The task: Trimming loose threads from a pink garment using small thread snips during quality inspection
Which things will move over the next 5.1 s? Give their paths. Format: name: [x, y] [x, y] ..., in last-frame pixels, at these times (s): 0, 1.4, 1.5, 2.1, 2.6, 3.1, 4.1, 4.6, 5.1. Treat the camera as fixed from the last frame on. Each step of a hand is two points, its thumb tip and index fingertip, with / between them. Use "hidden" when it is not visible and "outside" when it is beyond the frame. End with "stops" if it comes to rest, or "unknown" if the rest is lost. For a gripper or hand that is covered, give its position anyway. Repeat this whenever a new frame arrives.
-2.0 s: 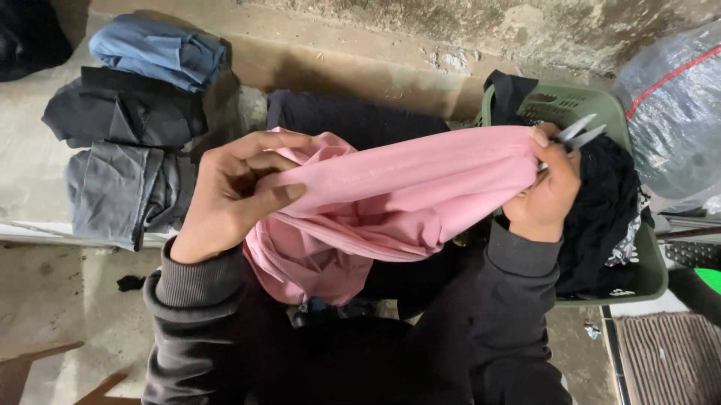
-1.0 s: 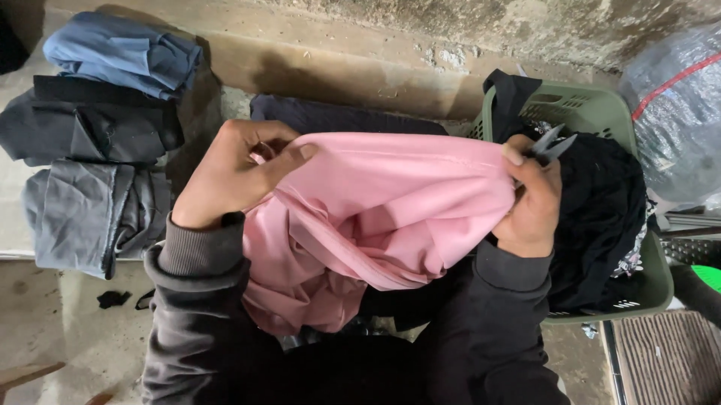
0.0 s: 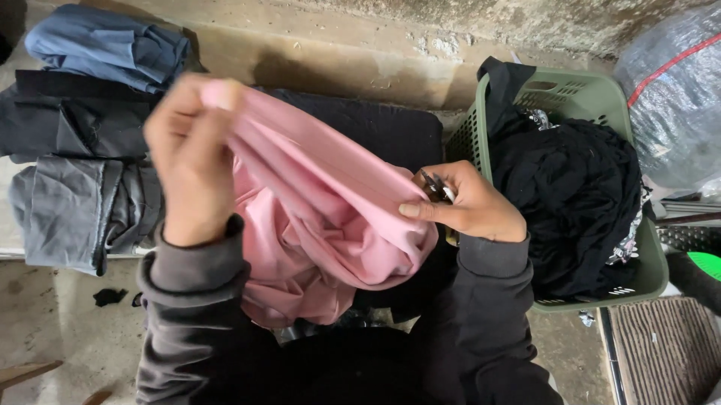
pink garment: [321, 214] [333, 233] [329, 227] [334, 226] [328, 232] [324, 232] [311, 207] [331, 227] [326, 229]
small metal thread snips: [437, 189] [425, 201] [432, 199] [486, 190] [463, 194] [453, 196] [468, 193] [449, 199] [433, 203]
left hand: [231, 103]/[237, 108] [307, 164]/[290, 190] [262, 159]/[255, 173] [273, 170]/[269, 178] [356, 189]/[313, 214] [378, 208]/[375, 218] [114, 80]/[115, 148] [328, 183]/[352, 125] [356, 179]/[347, 202]
right hand: [400, 209]/[431, 211] [387, 225]/[396, 219] [393, 214]/[406, 217] [446, 187]/[450, 201] [426, 194]/[430, 210] [417, 196]/[424, 216] [430, 208]/[456, 213] [406, 207]/[424, 213] [394, 218]/[420, 224]

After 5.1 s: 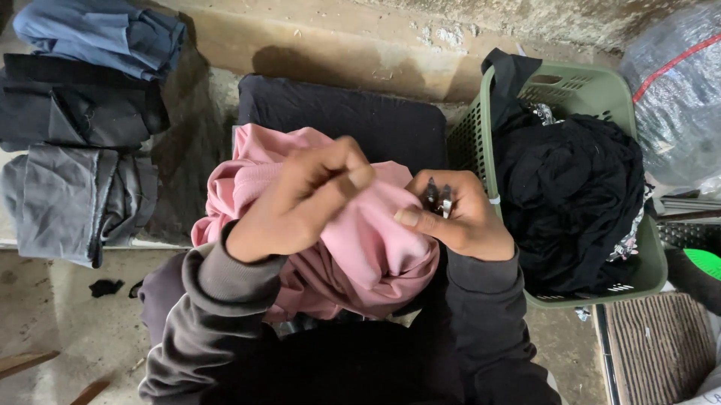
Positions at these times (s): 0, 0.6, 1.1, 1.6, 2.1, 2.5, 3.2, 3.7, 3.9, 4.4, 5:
pink garment: [329, 225] [322, 220] [314, 212] [335, 215] [321, 222] [323, 223] [318, 223] [317, 223] [316, 221] [312, 218] [307, 213]
small metal thread snips: [438, 199] [433, 194] [443, 178] [453, 199] [450, 197] [458, 198] [463, 211] [467, 199] [476, 192] [440, 237] [447, 248]
left hand: [361, 173]/[352, 198] [224, 109]/[222, 149] [190, 87]/[183, 132] [309, 118]/[300, 101] [398, 246]/[380, 221] [373, 206]/[365, 230] [382, 213]/[384, 231] [386, 215]/[377, 242] [384, 209]/[401, 219] [387, 213]/[326, 253] [388, 215]/[376, 258]
right hand: [398, 214]/[424, 220] [395, 204]/[401, 193] [413, 171]/[432, 194] [412, 190]/[410, 206] [397, 198]/[398, 201] [420, 213]/[411, 199] [406, 214]/[409, 218] [427, 184]/[423, 197] [449, 190]/[425, 195] [429, 247]/[437, 212] [466, 262]/[446, 248]

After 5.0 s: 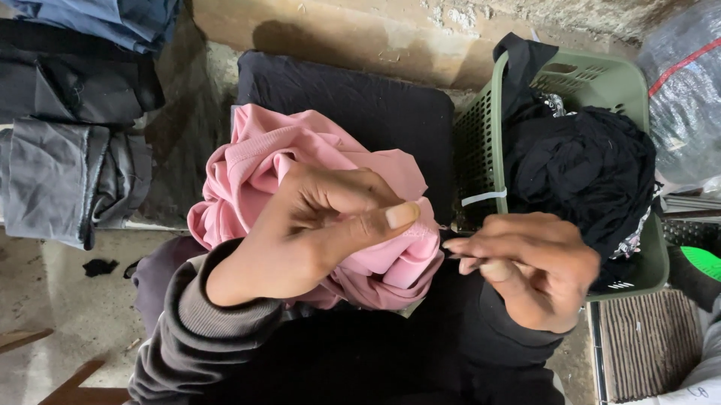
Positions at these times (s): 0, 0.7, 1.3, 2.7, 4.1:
small metal thread snips: [464, 247] [463, 242] [492, 221] [484, 238] [430, 228]
left hand: [409, 214]/[392, 259] [399, 193]/[328, 241] [408, 204]/[336, 246] [416, 241]/[406, 247] [416, 240]/[408, 251]
right hand: [486, 265]/[463, 247] [448, 271]/[459, 210] [435, 231]/[439, 211] [420, 243]/[418, 229] [438, 231]/[428, 213]

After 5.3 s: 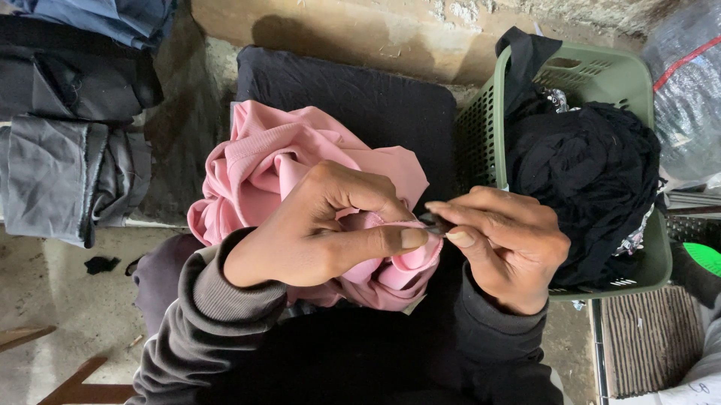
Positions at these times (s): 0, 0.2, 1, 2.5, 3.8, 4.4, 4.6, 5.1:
small metal thread snips: [437, 224] [434, 225] [428, 228] [482, 246] [485, 242] [489, 230] [472, 214] [461, 194]
left hand: [421, 240]/[422, 249] [420, 240]/[415, 249] [420, 242]/[395, 253] [414, 239]/[440, 223] [414, 217]/[426, 201] [415, 210]/[421, 204] [414, 206]/[421, 202] [407, 204]/[420, 193]
right hand: [455, 232]/[437, 204] [449, 234]/[437, 205] [440, 234]/[427, 208] [409, 244]/[435, 202] [432, 201]/[435, 201] [441, 197]/[450, 199] [458, 233]/[450, 190] [471, 202]/[458, 178]

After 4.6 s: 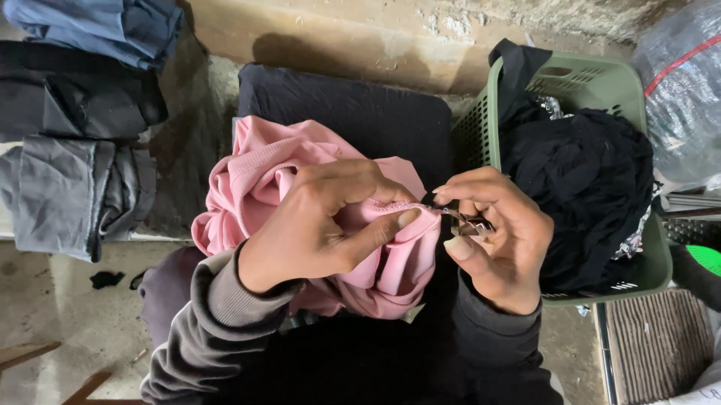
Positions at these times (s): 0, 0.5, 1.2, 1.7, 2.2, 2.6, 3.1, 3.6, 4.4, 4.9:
small metal thread snips: [464, 219] [454, 201] [443, 212] [438, 212] [442, 212] [436, 213] stops
right hand: [451, 238]/[443, 197] [463, 208]/[451, 186] [455, 220]/[445, 198] [450, 216]/[442, 202] [453, 211]/[446, 199] [451, 214]/[441, 202] [453, 214]/[442, 205] [448, 214]/[441, 203] [453, 213]/[441, 204] [447, 215]/[437, 200]

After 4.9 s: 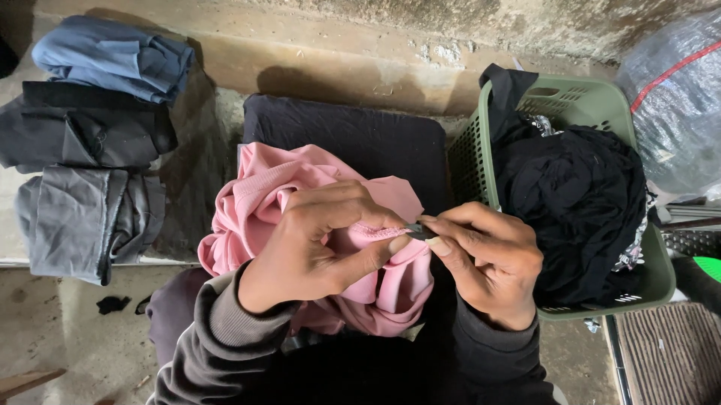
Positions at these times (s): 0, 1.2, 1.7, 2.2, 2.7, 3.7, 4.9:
small metal thread snips: [421, 231] [446, 234] [462, 229] [457, 241] [464, 234] [432, 216] [432, 219]
left hand: [403, 241]/[406, 230] [392, 234]/[404, 226] [404, 259]/[409, 213] [398, 240]/[414, 224] [406, 234]/[410, 218] [407, 222]/[405, 219] [412, 229]/[409, 224]
right hand: [436, 233]/[427, 220] [419, 268]/[410, 198] [416, 235]/[435, 230] [415, 253]/[416, 218] [426, 214]/[431, 224] [445, 216]/[431, 218] [442, 216]/[430, 238]

